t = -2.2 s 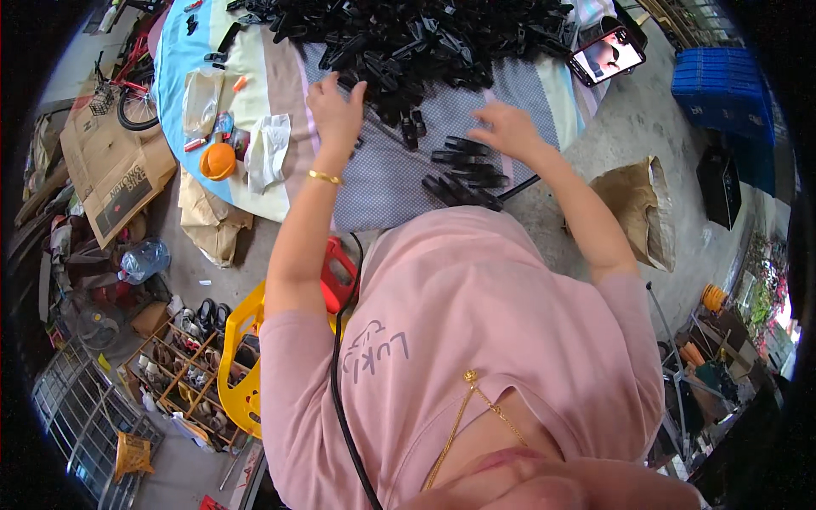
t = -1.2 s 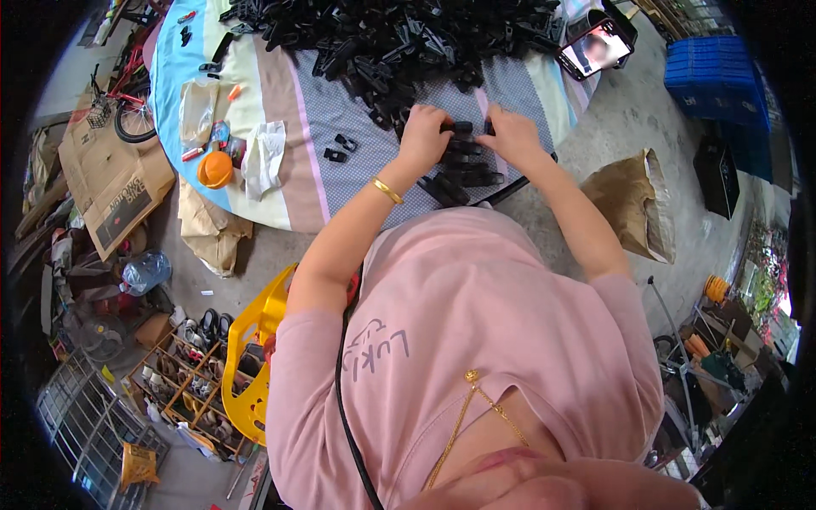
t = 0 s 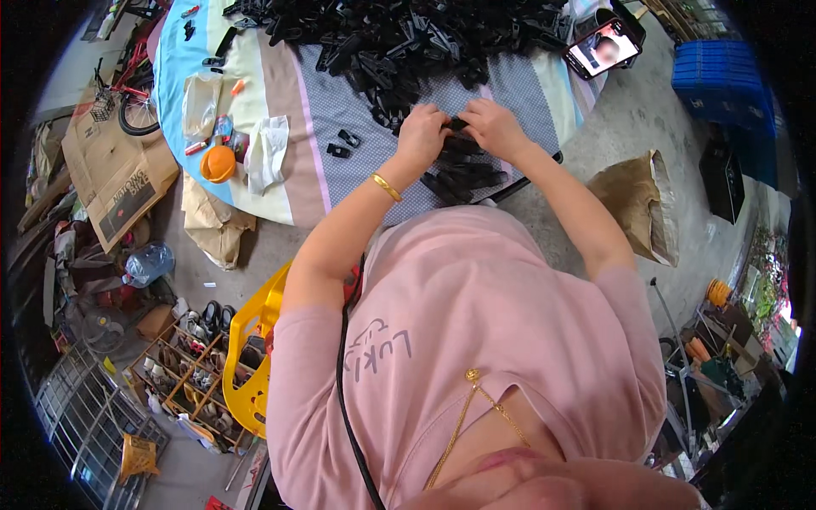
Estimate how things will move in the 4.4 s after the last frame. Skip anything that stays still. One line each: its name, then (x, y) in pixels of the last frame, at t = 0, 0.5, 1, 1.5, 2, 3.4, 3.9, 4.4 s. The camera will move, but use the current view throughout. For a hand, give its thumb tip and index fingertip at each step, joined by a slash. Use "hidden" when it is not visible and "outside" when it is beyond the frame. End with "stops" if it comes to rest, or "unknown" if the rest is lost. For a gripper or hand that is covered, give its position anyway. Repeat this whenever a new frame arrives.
black plastic clip: hidden (350, 52) (457, 110) (461, 116) (455, 117) (467, 137) stops
small black plastic clip piece: hidden (471, 73) (488, 84) (479, 117) hidden hidden hidden hidden
small black plastic clip piece: hidden hidden hidden hidden hidden (481, 80) (479, 91) (501, 120)
left hand: (448, 131)/(447, 123) (355, 60)/(347, 48) (449, 120)/(457, 106) (448, 126)/(447, 113) (447, 124)/(447, 116) (458, 120)/(456, 107) (457, 113)/(461, 94) (456, 126)/(452, 112)
right hand: (466, 130)/(463, 120) (466, 76)/(472, 60) (486, 93)/(488, 76) (482, 123)/(479, 108) (466, 124)/(461, 113) (483, 89)/(483, 70) (479, 100)/(476, 81) (508, 110)/(502, 97)

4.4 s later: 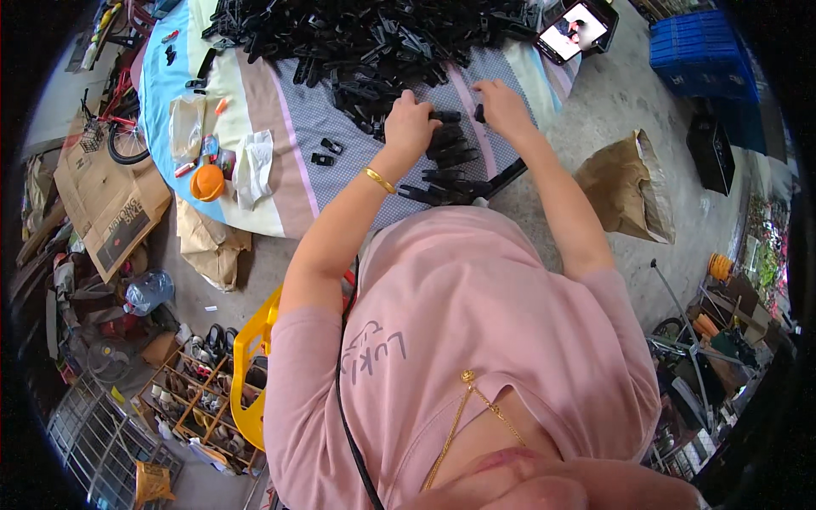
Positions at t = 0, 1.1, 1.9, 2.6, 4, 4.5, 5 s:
small black plastic clip piece: hidden hidden hidden (444, 74) (481, 107) hidden hidden
left hand: (435, 124)/(430, 110) (429, 126)/(428, 116) (431, 127)/(429, 117) (387, 95)/(388, 81) (437, 106)/(443, 100) (438, 106)/(442, 100) (370, 88)/(370, 79)
right hand: (485, 102)/(477, 91) (451, 123)/(443, 113) (464, 123)/(461, 110) (439, 80)/(444, 67) (480, 115)/(479, 103) (465, 109)/(466, 99) (428, 94)/(431, 78)

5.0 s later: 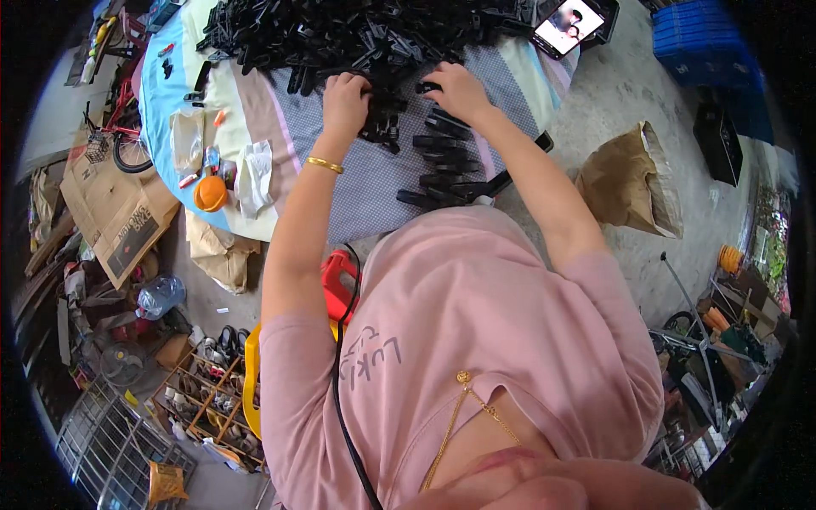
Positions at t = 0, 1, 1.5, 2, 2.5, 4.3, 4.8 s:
black plastic clip: hidden (458, 90) (453, 92) (529, 163) stops
small black plastic clip piece: (427, 87) (483, 90) hidden hidden hidden hidden hidden
bunch of black plastic clips: (444, 171) (444, 171) (444, 171) (448, 165) (445, 176) (444, 182) (454, 154)
left hand: (366, 93)/(365, 84) (440, 96)/(442, 88) (441, 97)/(445, 90) (294, 59)/(304, 29) (225, 147)/(230, 112) (134, 438)/(121, 431) (139, 469)/(127, 467)
right hand: (424, 97)/(427, 80) (481, 99)/(482, 88) (462, 101)/(458, 88) (450, 148)/(451, 112) (420, 155)/(421, 119) (470, 169)/(471, 144) (450, 180)/(447, 156)

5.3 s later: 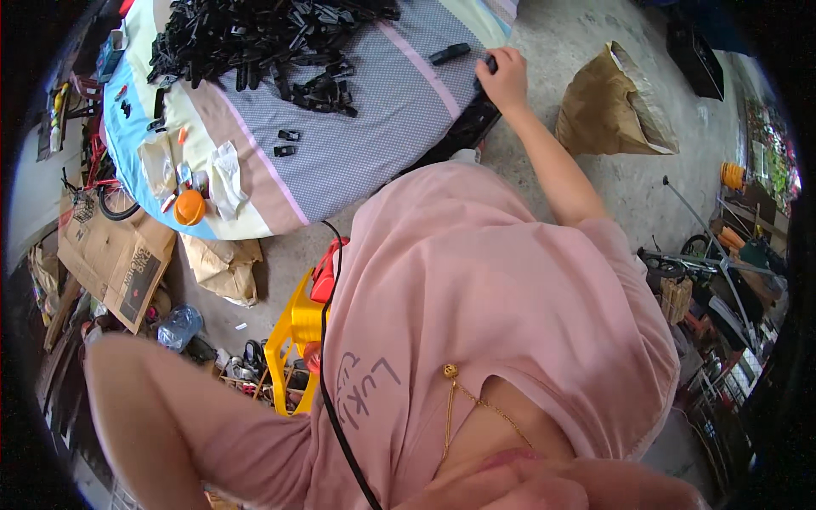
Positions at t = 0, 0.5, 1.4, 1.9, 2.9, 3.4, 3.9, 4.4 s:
black plastic clip: hidden hidden (263, 72) (291, 132) (355, 110) (351, 105) (364, 116) (364, 116)
small black plastic clip piece: hidden hidden (385, 86) (397, 98) (403, 104) hidden hidden hidden
left hand: outside (265, 141)/(250, 126) (304, 73)/(282, 71) (324, 135)/(301, 121) (377, 122)/(371, 111) (376, 120)/(371, 111) (274, 76)/(254, 70) (300, 111)/(284, 107)
right hand: (481, 64)/(490, 54) (453, 68)/(452, 52) (391, 96)/(384, 80) (406, 108)/(401, 94) (407, 110)/(401, 100) (398, 114)/(391, 106) (389, 90)/(387, 72) (392, 96)/(381, 81)

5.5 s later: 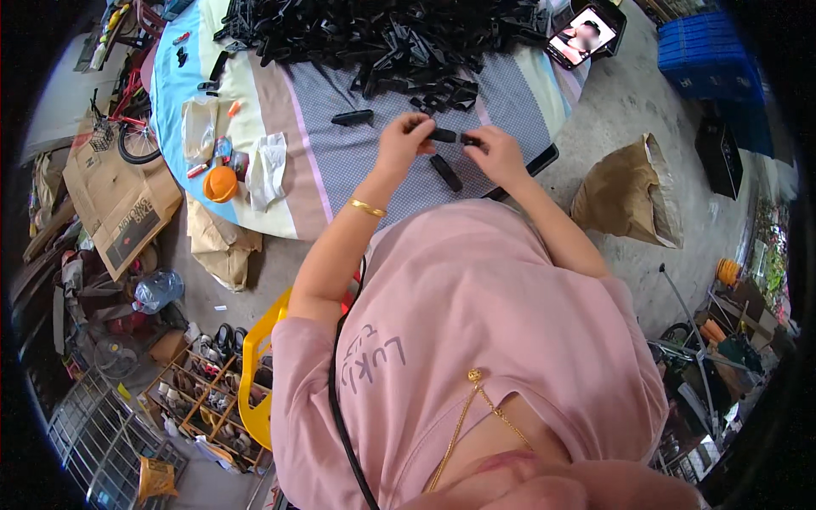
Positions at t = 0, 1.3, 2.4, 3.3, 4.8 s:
black plastic clip: (439, 134) (432, 141) (451, 183) stops
black plastic clip: (352, 117) (352, 117) (432, 136) (430, 137) (452, 170)
small black plastic clip piece: hidden (423, 125) (453, 136) hidden hidden
left hand: (430, 126)/(423, 116) (425, 150)/(423, 138) (431, 143)/(423, 129) (418, 134)/(412, 123) (425, 143)/(424, 131)
right hand: (466, 155)/(467, 141) (445, 149)/(440, 136) (448, 146)/(446, 131) (441, 141)/(441, 131) (461, 143)/(458, 131)

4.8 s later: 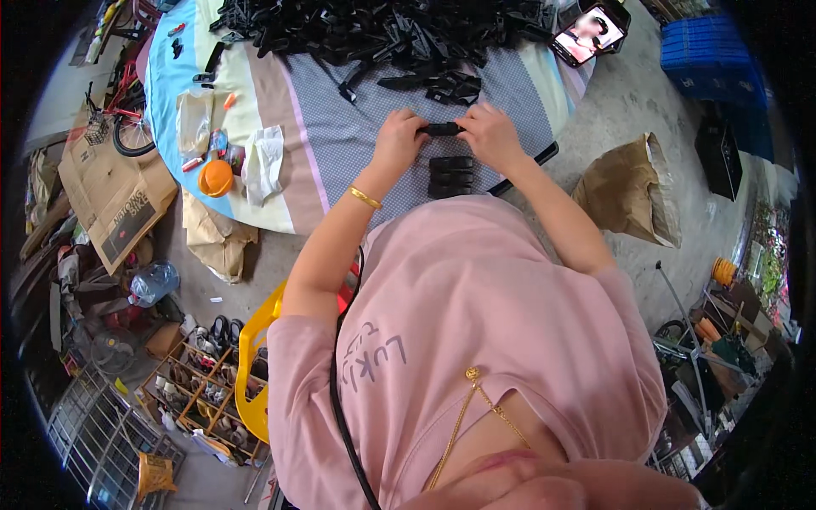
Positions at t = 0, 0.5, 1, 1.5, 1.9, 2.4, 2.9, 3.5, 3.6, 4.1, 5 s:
black plastic clip: (440, 129) (436, 129) (454, 154) stops
black plastic clip: hidden hidden (357, 74) (445, 126) (440, 125) (442, 125) (444, 124) (443, 130) (449, 132) (443, 139) (443, 139)
black plastic clip: (399, 83) (399, 83) (399, 83) (399, 83) (399, 83) (399, 83) (399, 83) (399, 83) (399, 83) (400, 80) (429, 112)
left hand: (425, 137)/(424, 125) (425, 132)/(425, 120) (355, 82)/(346, 77) (424, 130)/(428, 121) (426, 130)/(429, 121) (428, 131)/(429, 121) (426, 129)/(427, 119) (428, 132)/(428, 122) (430, 135)/(429, 125) (396, 96)/(392, 82) (417, 122)/(415, 111)
right hand: (462, 138)/(459, 125) (450, 136)/(448, 125) (440, 116)/(435, 107) (466, 134)/(459, 124) (452, 130)/(452, 117) (461, 131)/(461, 120) (457, 129)/(460, 118) (451, 134)/(451, 123) (461, 135)/(461, 123) (466, 121)/(467, 111) (447, 118)/(442, 106)

